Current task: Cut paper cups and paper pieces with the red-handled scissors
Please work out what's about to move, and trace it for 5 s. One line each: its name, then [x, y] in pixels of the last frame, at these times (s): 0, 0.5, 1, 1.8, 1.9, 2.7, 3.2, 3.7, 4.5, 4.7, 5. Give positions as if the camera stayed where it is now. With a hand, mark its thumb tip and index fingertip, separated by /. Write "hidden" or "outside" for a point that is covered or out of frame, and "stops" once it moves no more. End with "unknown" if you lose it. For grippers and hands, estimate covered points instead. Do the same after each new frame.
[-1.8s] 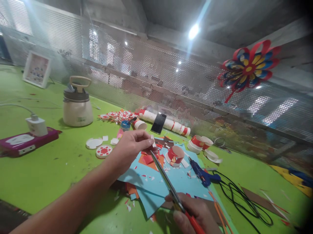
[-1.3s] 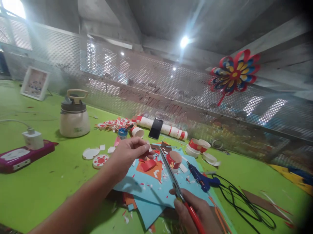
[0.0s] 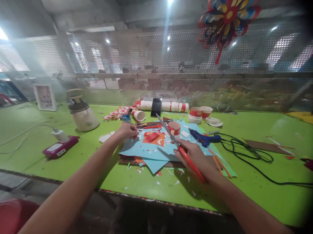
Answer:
red-handled scissors: [179, 147] [177, 147] [178, 147] [187, 141] [187, 142] [184, 144] [182, 147] stops
left hand: [141, 136]/[138, 135] [142, 134]/[139, 137] [137, 130]/[136, 132] [131, 124]/[131, 127] [131, 126]/[132, 129] [136, 133]/[140, 132] [135, 135]/[142, 132] [132, 126]/[136, 123] [142, 141]/[144, 144] [140, 146]/[145, 149] [144, 140]/[148, 140]
right hand: [176, 150]/[171, 145] [177, 152]/[171, 149] [176, 150]/[172, 147] [179, 142]/[178, 138] [178, 143]/[177, 138] [177, 146]/[175, 142] [175, 148]/[173, 144] stops

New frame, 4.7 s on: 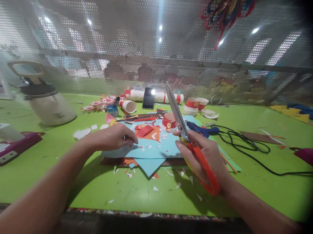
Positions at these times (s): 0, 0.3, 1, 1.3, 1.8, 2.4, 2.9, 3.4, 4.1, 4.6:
red-handled scissors: [189, 141] [187, 143] [184, 146] [184, 147] [183, 148] [180, 148] [183, 146] [181, 143] [174, 152] [168, 155]
left hand: [130, 143]/[136, 146] [135, 135]/[140, 135] [134, 134]/[145, 129] [134, 128]/[141, 125] [127, 119]/[135, 116] [120, 133]/[125, 135] [116, 126]/[124, 126] [98, 117]/[101, 122] [130, 109]/[130, 117] [128, 115]/[126, 125]
right hand: [179, 144]/[174, 137] [178, 145]/[173, 138] [175, 147]/[171, 141] [175, 148]/[171, 142] [174, 148]/[170, 142] [171, 149]/[169, 144] [175, 146]/[171, 140] [175, 144]/[170, 137] [170, 155]/[162, 145] [169, 164]/[159, 150]

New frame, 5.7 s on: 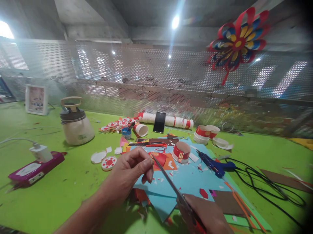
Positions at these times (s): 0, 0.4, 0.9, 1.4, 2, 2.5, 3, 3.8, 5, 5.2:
red-handled scissors: [189, 196] [191, 195] [187, 200] [185, 202] [182, 204] [183, 202] [185, 200] hidden [185, 203] [192, 198]
small white paper piece: [152, 159] [153, 160] [137, 146] [147, 160] [144, 166] [143, 168] [144, 170] [145, 159] [146, 158] hidden
left hand: [153, 160]/[149, 169] [153, 159]/[151, 168] [137, 147]/[136, 150] [147, 160]/[144, 169] [146, 166]/[143, 173] [144, 168]/[141, 176] [144, 170]/[142, 178] [144, 161]/[143, 170] [146, 162]/[148, 171] [121, 147]/[123, 146]

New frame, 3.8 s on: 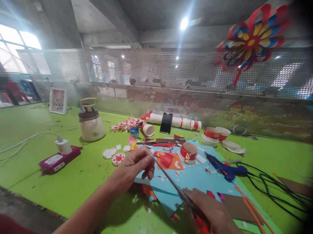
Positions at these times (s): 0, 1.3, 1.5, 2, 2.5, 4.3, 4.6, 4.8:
red-handled scissors: hidden [191, 201] [198, 196] [196, 200] [194, 198] hidden hidden [192, 198]
small white paper piece: [153, 155] [153, 154] hidden hidden hidden [152, 162] stops
left hand: [152, 157]/[151, 165] [154, 158]/[156, 166] [131, 143]/[132, 143] [132, 141]/[132, 145] [134, 145]/[134, 146] [153, 165]/[152, 168] stops

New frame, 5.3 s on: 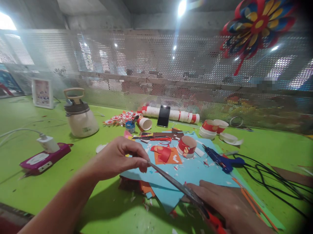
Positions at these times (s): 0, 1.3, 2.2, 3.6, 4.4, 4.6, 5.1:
red-handled scissors: [193, 197] [190, 203] [191, 206] [191, 192] [197, 190] [196, 189] [193, 188]
small white paper piece: [149, 162] [146, 167] [147, 169] [151, 152] hidden hidden hidden
left hand: [148, 164]/[148, 170] [145, 168]/[147, 172] [145, 170]/[151, 174] [149, 154]/[150, 159] [112, 126]/[112, 132] [124, 129]/[126, 132] [128, 146]/[127, 142]
right hand: [194, 216]/[181, 191] [190, 218]/[190, 218] [195, 217]/[192, 222] [194, 204]/[185, 188] [194, 194]/[186, 188] [193, 192]/[184, 187] [194, 193]/[184, 186]

